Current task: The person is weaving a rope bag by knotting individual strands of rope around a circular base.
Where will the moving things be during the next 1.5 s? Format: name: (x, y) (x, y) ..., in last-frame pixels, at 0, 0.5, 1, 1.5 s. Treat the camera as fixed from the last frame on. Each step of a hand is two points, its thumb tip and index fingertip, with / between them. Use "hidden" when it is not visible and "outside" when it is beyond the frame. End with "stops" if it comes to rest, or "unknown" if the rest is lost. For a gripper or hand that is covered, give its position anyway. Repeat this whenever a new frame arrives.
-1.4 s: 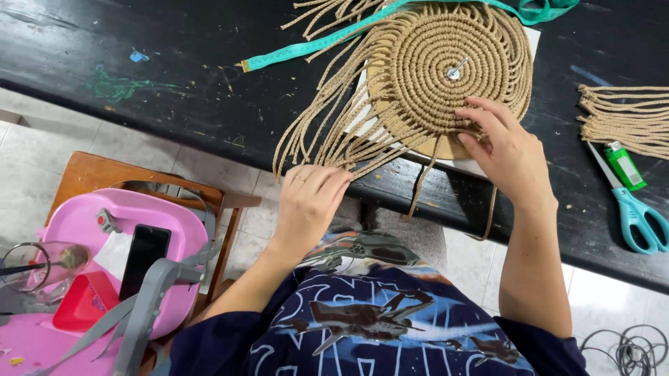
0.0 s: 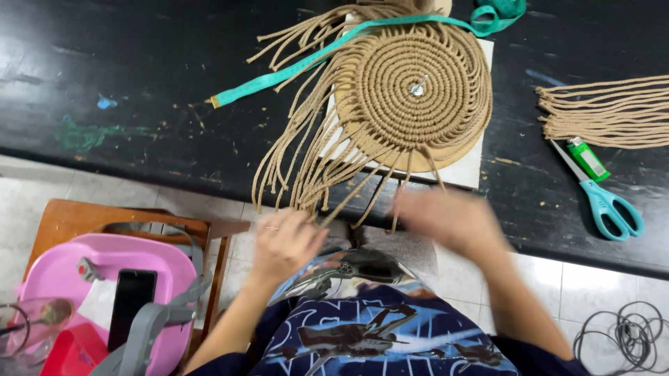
left hand: (324, 227)/(313, 231) (326, 144)/(323, 119) (339, 138)/(327, 121) (335, 142)/(327, 122)
right hand: (410, 210)/(397, 202) (442, 147)/(426, 70) (424, 153)/(415, 81) (393, 143)/(426, 82)

